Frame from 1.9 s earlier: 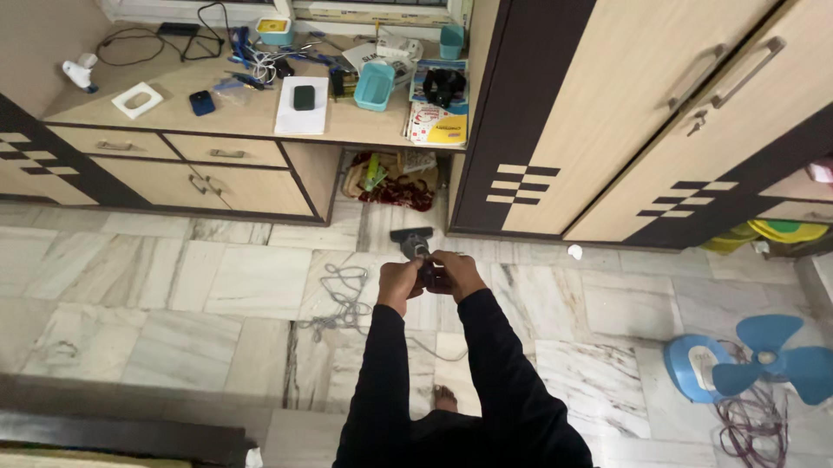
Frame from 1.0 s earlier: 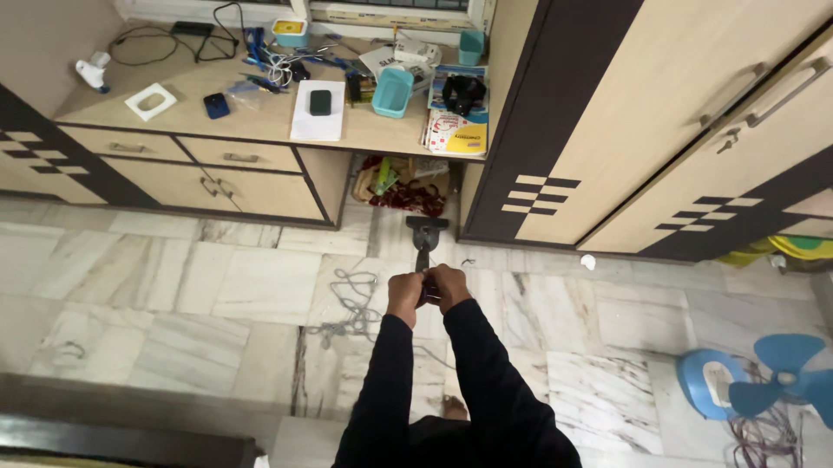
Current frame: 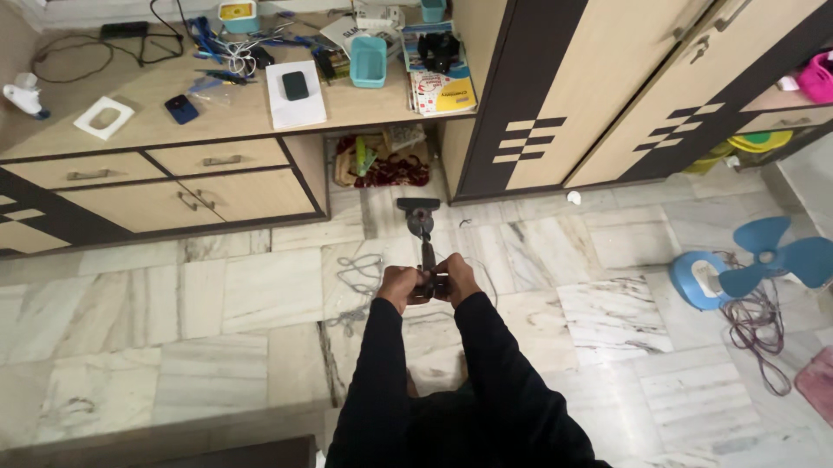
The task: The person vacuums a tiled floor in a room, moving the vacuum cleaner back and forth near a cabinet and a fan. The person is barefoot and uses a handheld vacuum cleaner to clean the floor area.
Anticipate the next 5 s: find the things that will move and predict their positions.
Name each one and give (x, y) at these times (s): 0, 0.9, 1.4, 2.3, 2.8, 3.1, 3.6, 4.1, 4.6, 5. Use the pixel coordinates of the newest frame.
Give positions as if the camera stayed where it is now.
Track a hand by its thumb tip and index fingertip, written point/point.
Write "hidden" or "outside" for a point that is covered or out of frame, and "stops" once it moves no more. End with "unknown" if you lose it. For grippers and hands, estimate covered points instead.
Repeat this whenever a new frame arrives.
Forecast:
dark grey stick vacuum cleaner: (424, 235) (427, 233) (427, 256) (426, 255) (425, 246) (427, 246) (435, 238) (440, 234) (443, 231) (445, 218)
left hand: (422, 274)/(427, 275) (435, 280)/(441, 288) (409, 299)/(419, 306) (422, 285)/(424, 300) (402, 279)/(404, 294) (416, 282)/(410, 296) (443, 274)/(441, 290) (454, 269)/(452, 284) (456, 263)/(459, 276) (458, 245)/(463, 258)
right hand: (443, 263)/(433, 268) (450, 278)/(441, 283) (428, 304)/(426, 311) (430, 300)/(429, 306) (413, 289)/(409, 295) (422, 291)/(421, 298) (446, 283)/(443, 286) (459, 289)/(457, 287) (459, 275)/(457, 281) (468, 259)/(464, 259)

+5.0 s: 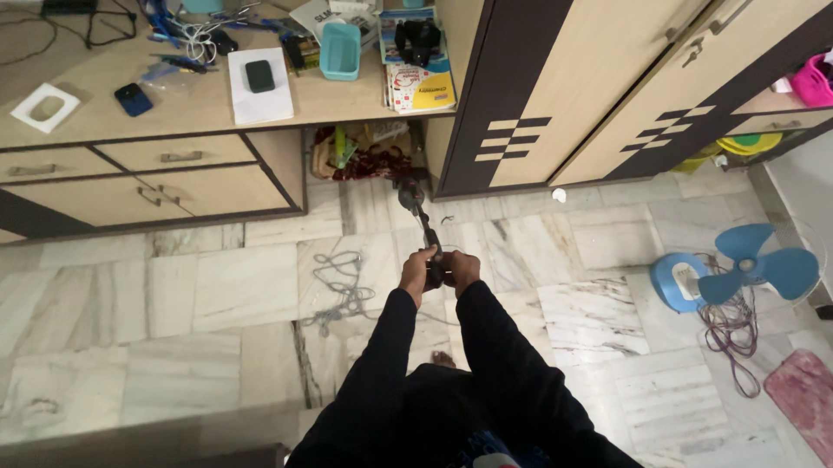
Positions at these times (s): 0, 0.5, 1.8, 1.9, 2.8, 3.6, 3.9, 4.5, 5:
dark grey stick vacuum cleaner: (419, 213) (425, 186) (421, 188) (423, 191) (423, 186) (426, 173) (429, 181) (454, 208) (434, 227)
left hand: (432, 245)/(437, 258) (439, 218)/(443, 231) (436, 226)/(439, 233) (435, 227)/(441, 232) (435, 222)/(440, 227) (443, 201)/(449, 199) (439, 204)/(444, 200) (457, 208)/(463, 209) (430, 229)/(438, 228)
right hand: (443, 256)/(439, 256) (443, 232)/(444, 230) (464, 229)/(453, 235) (466, 227)/(456, 233) (460, 220)/(453, 225) (453, 204)/(457, 198) (474, 195)/(467, 196) (489, 193)/(478, 205) (458, 219)/(451, 218)

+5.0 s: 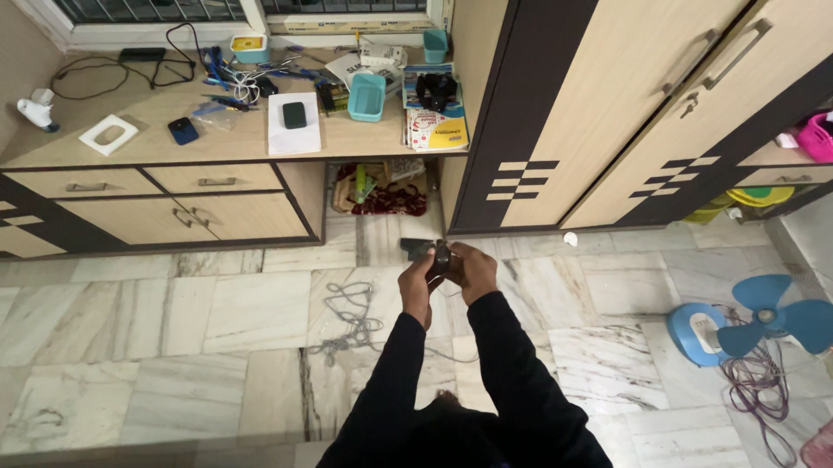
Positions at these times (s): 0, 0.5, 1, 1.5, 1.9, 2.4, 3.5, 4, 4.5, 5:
dark grey stick vacuum cleaner: (435, 252) (424, 240) (435, 236) (437, 237) (429, 245) (419, 221) (439, 255) (441, 246) (440, 249) (431, 248)
left hand: (430, 252)/(439, 254) (424, 255)/(438, 261) (427, 214)/(431, 224) (435, 220)/(437, 230) (431, 210)/(435, 221) (425, 217)/(429, 223) (441, 209)/(448, 216) (441, 201)/(452, 215) (440, 216)/(444, 223) (457, 228)/(458, 232)
right hand: (457, 246)/(451, 246) (451, 259)/(447, 257) (452, 221)/(444, 225) (456, 226)/(447, 219) (442, 214)/(445, 209) (434, 220)/(432, 214) (453, 212)/(454, 203) (454, 205)/(445, 204) (457, 218)/(445, 214) (472, 224)/(462, 219)

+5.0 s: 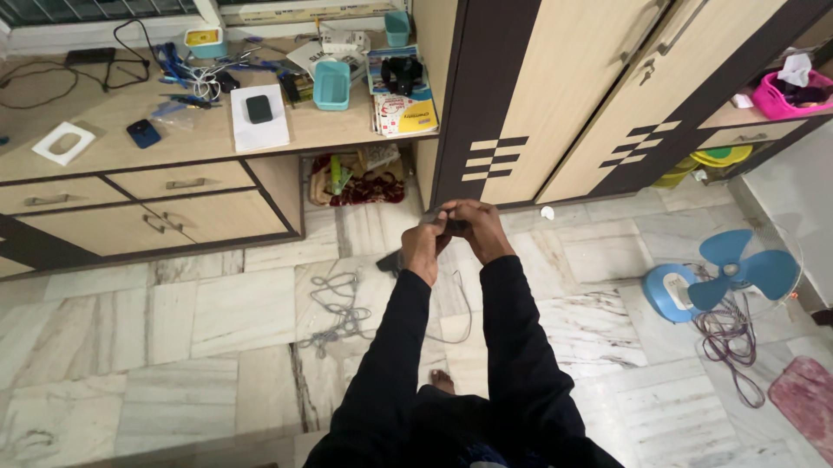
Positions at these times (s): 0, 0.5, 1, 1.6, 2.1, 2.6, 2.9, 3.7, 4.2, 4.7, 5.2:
dark grey stick vacuum cleaner: (419, 237) (404, 228) (400, 217) (415, 224) (440, 229) (406, 224) (409, 227) (450, 232) (408, 219) (401, 220) (454, 252)
left hand: (444, 215)/(445, 219) (443, 246)/(447, 247) (432, 254)/(436, 253) (454, 238)/(462, 236) (492, 236)/(497, 231) (454, 239)/(462, 245) (454, 241)/(457, 241) (515, 244)/(510, 239) (466, 232)/(470, 235) (449, 240)/(461, 243) (524, 256)/(532, 259)
right hand: (458, 210)/(448, 206) (453, 239)/(446, 233) (435, 244)/(431, 242) (478, 223)/(472, 225) (513, 218)/(507, 223) (461, 241)/(459, 249) (475, 231)/(469, 238) (556, 221)/(544, 237) (485, 224)/(478, 239) (461, 230)/(462, 241) (557, 240)/(555, 249)

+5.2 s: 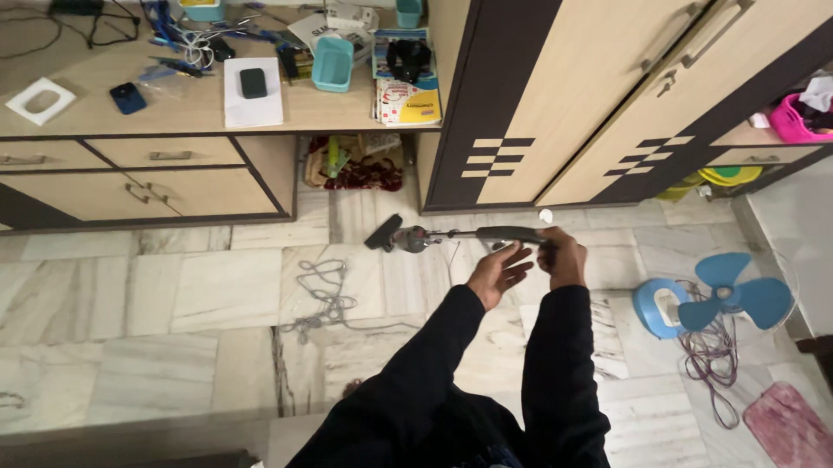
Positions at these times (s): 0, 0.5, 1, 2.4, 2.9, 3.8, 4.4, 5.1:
dark grey stick vacuum cleaner: (440, 237) (450, 240) (408, 219) (345, 198) (373, 215) (360, 199) (367, 220) (367, 223)
left hand: (513, 242)/(520, 245) (522, 239)/(528, 242) (487, 221)/(498, 225) (383, 217)/(398, 225) (425, 226)/(434, 226) (421, 205)/(427, 204) (423, 233)/(427, 238) (415, 234)/(419, 241)
right hand: (547, 227)/(545, 236) (590, 218)/(567, 226) (529, 208)/(507, 218) (399, 218)/(398, 221) (466, 218)/(464, 221) (465, 194)/(451, 200) (445, 230)/(445, 235) (431, 235)/(427, 237)

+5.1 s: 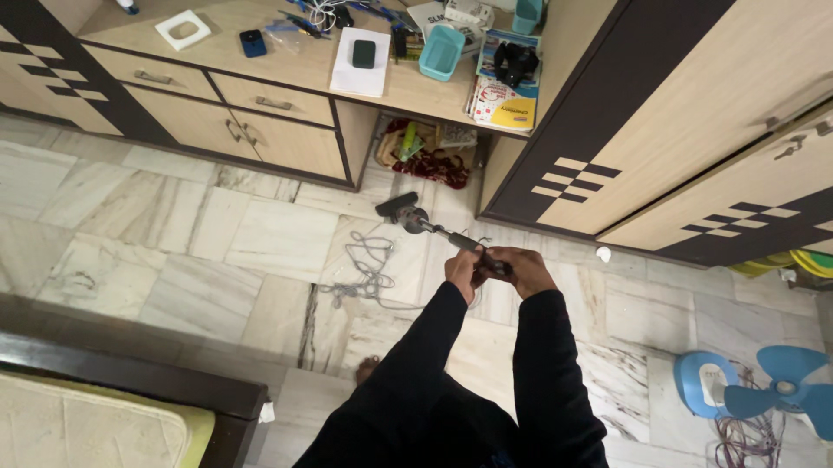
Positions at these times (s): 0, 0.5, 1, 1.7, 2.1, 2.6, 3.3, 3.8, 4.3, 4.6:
dark grey stick vacuum cleaner: (432, 227) (429, 231) (424, 223) (440, 227) (433, 212) (412, 186) (379, 175) (370, 173) (376, 187) (377, 205)
left hand: (477, 246)/(480, 254) (485, 259)/(459, 262) (464, 256)/(468, 259) (508, 258)/(510, 262) (488, 246)/(488, 246) (462, 225)/(460, 236) (393, 214)/(399, 227) (383, 213)/(382, 226) (383, 232)/(387, 243) (388, 244)/(387, 253)
right hand: (496, 251)/(491, 252) (489, 265)/(479, 265) (482, 257)/(473, 263) (525, 254)/(523, 268) (504, 245)/(499, 254) (466, 230)/(456, 235) (397, 222)/(388, 228) (373, 237)/(370, 230) (383, 248)/(384, 245) (404, 249)/(396, 253)

